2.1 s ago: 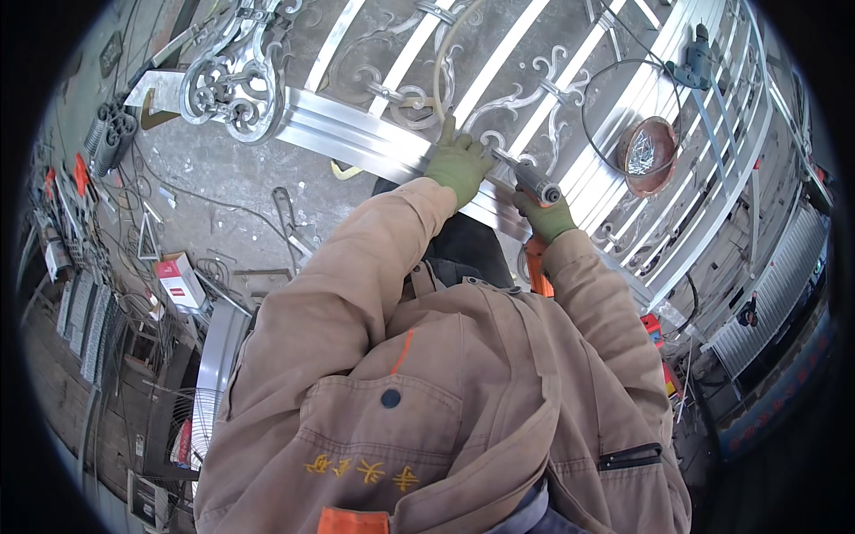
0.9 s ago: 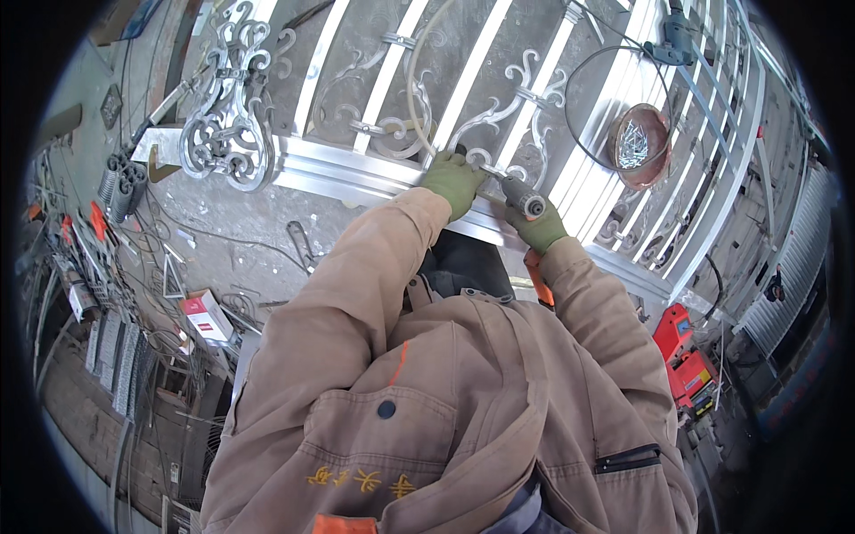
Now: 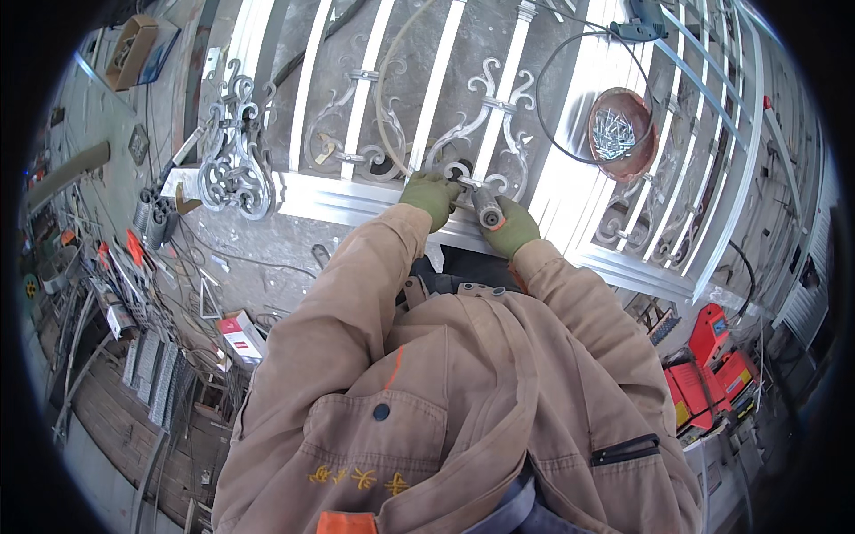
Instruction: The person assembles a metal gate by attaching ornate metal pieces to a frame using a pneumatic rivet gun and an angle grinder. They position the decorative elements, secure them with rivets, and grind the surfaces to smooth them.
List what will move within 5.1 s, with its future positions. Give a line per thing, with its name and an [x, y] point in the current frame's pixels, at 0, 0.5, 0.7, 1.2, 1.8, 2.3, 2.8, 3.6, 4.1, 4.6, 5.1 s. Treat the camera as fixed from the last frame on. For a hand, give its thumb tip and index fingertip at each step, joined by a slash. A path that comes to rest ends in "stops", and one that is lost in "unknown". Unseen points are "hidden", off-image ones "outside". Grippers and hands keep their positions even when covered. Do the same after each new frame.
orange and gray pneumatic rivet gun: [489, 214] [551, 199] [557, 181] [554, 154] [546, 141] [538, 137] [538, 135] [528, 137] [537, 130] stops
chrome nozzle sleeve: [468, 184] [527, 155] [531, 137] [514, 110] [506, 109] [502, 111] stops
left hand: [447, 206]/[455, 185] [465, 186]/[462, 180] [465, 170]/[467, 165] [455, 154]/[448, 152] [454, 151]/[450, 149] [451, 152]/[454, 149] [455, 153]/[455, 153] [445, 148]/[449, 145] [447, 147]/[454, 142] [447, 144]/[453, 140] [444, 139]/[453, 130]
right hand: [479, 220]/[489, 205] [526, 188]/[530, 180] [532, 169]/[536, 165] [528, 144]/[532, 145] [519, 139]/[524, 139] [513, 137]/[520, 135] stops

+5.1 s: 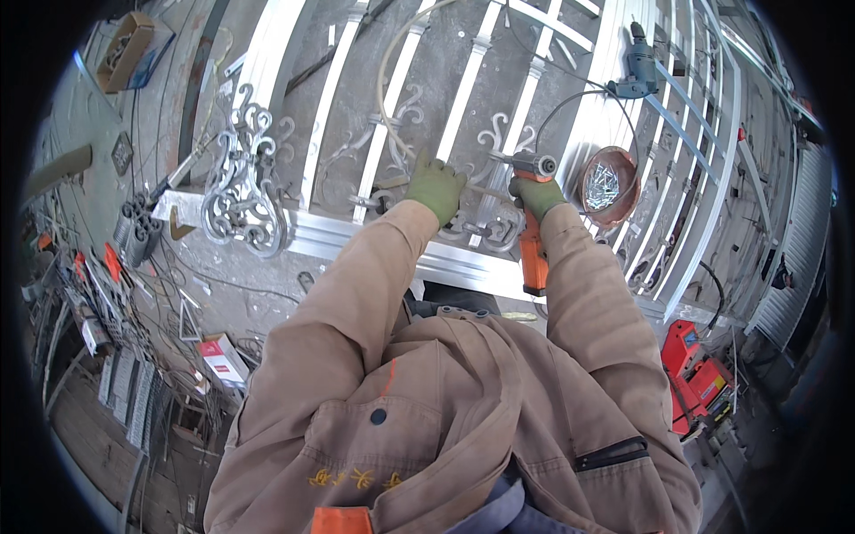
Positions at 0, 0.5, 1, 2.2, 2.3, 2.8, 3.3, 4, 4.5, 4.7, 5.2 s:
translucent beige air hose: [381, 93] [381, 93] [381, 93] [381, 93] [381, 93] [381, 93] [381, 93] [392, 114] [397, 133] [391, 153] [381, 183]
left hand: [452, 188]/[458, 178] [459, 190]/[460, 179] [448, 182]/[454, 178] [453, 183]/[463, 175] [453, 184]/[465, 174] [457, 183]/[465, 174] [454, 182]/[462, 173] [455, 201]/[461, 195] [478, 197]/[480, 196] [460, 232]/[463, 229] [453, 292]/[456, 290]

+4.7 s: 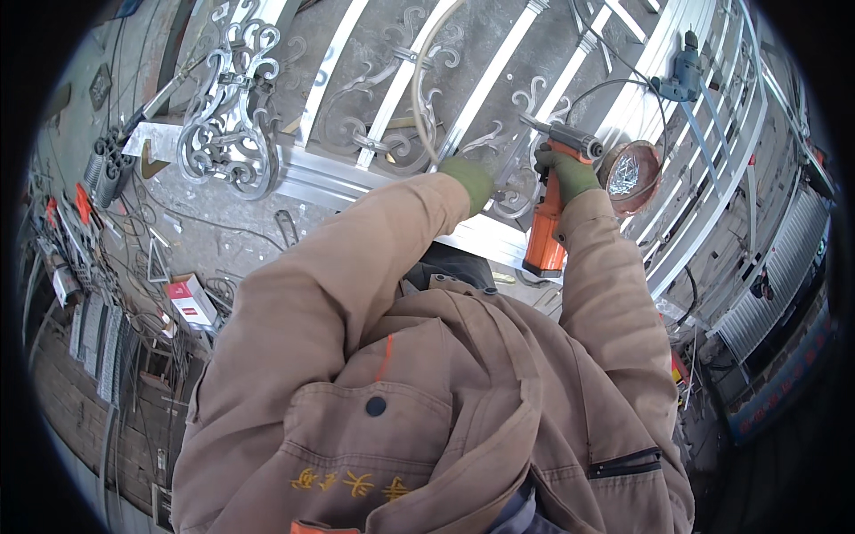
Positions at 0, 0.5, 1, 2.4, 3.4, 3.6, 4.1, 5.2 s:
orange and gray pneumatic rivet gun: [568, 152] [573, 150] [562, 163] [561, 156] [571, 162] [598, 181] [638, 367] [617, 409]
translucent beige air hose: [417, 93] [402, 126] [385, 152] [383, 150] [386, 152] [387, 149] outside outside
chrome nozzle sleeve: [536, 124] [540, 125] [537, 127] [535, 125] [539, 128] [578, 146] [639, 310] [606, 362]
left hand: [474, 192]/[476, 189] [459, 256]/[461, 254] [441, 304]/[439, 293] [439, 299]/[442, 286] [440, 299]/[441, 290] [441, 294]/[442, 284] [627, 345]/[638, 276] [579, 371]/[613, 344]
right hand: [540, 156]/[542, 153] [541, 147]/[543, 147] [530, 152]/[536, 148] [530, 155]/[534, 149] [539, 156]/[543, 150] [563, 171]/[569, 160] [596, 361]/[613, 315] [562, 410]/[586, 357]

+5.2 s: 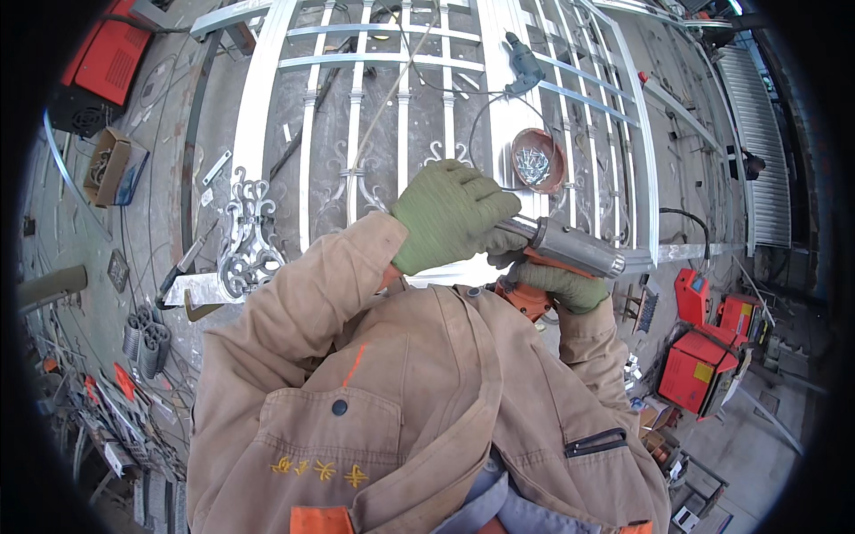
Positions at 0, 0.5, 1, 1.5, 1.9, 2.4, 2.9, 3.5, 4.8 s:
orange and gray pneumatic rivet gun: [568, 255] [568, 267] [554, 251] [566, 254] [566, 245] [568, 247] [562, 260] [556, 255] [575, 279]
chrome nozzle sleeve: [516, 224] [509, 228] [490, 219] [501, 216] [500, 215] [503, 220] [502, 220] [490, 214] [421, 256]
left hand: [504, 243]/[505, 209] [499, 234]/[497, 218] [475, 214]/[472, 210] [486, 214]/[485, 205] [489, 218]/[482, 203] [505, 228]/[508, 222] [496, 216]/[484, 214] [489, 235]/[501, 194] [440, 184]/[457, 204]
right hand: [520, 279]/[508, 237] [512, 282]/[505, 258] [507, 275]/[494, 243] [509, 277]/[496, 249] [507, 270]/[493, 243] [518, 269]/[509, 244] [517, 282]/[503, 251] [514, 274]/[514, 252] [520, 294]/[515, 254]

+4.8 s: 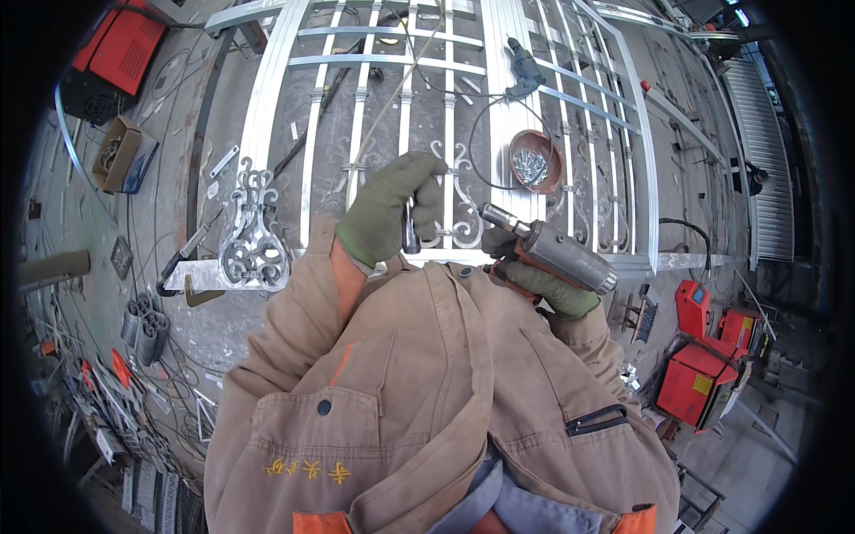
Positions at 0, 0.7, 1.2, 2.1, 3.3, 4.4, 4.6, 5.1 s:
orange and gray pneumatic rivet gun: [561, 262] [554, 267] [558, 261] [556, 257] [555, 253] [556, 252] [555, 252] [541, 258]
chrome nozzle sleeve: [410, 230] [472, 239] hidden hidden hidden [459, 221] [447, 208] [421, 181]
left hand: [430, 162]/[446, 183] [487, 244]/[507, 215] [498, 236]/[511, 204] [499, 248]/[516, 210] [491, 222]/[504, 195] [473, 223]/[496, 197] [469, 220]/[496, 196] [413, 134]/[415, 118]
right hand: [506, 274]/[503, 236] [500, 280]/[499, 251] [505, 268]/[502, 236] [503, 268]/[498, 230] [499, 267]/[496, 237] [500, 266]/[495, 236] [498, 269]/[493, 239] [487, 263]/[489, 237]

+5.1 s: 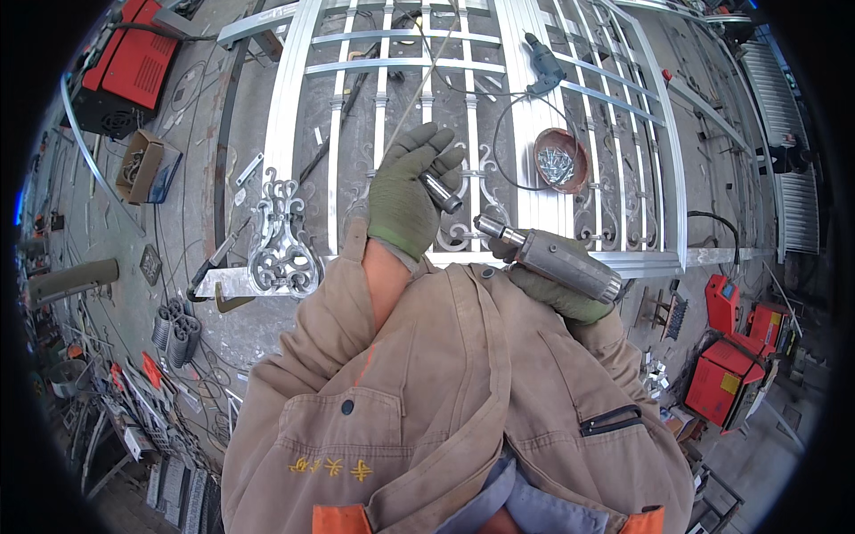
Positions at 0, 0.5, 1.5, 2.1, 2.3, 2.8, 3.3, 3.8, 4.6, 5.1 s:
orange and gray pneumatic rivet gun: [564, 268] [573, 261] [570, 235] [566, 234] [568, 233] [564, 233] [571, 241] [571, 248] [570, 240] [576, 242]
chrome nozzle sleeve: [441, 192] [512, 220] [511, 214] [506, 221] [514, 214] [517, 219] hidden hidden [509, 220] [519, 225]
left hand: [429, 146]/[431, 127] [492, 181]/[514, 184] [506, 224]/[492, 221] [508, 226]/[506, 228] [500, 232]/[492, 234] [501, 240]/[498, 224] [518, 230]/[503, 222] [516, 261]/[487, 272] [508, 230]/[501, 200] [508, 241]/[503, 213]
right hand: [509, 275]/[511, 248] [518, 273]/[521, 253] [531, 263]/[522, 238] [537, 264]/[527, 243] [538, 262]/[528, 239] [538, 259]/[527, 239] [533, 265]/[522, 242] [537, 263]/[525, 236] [533, 268]/[523, 239] [544, 269]/[537, 244]

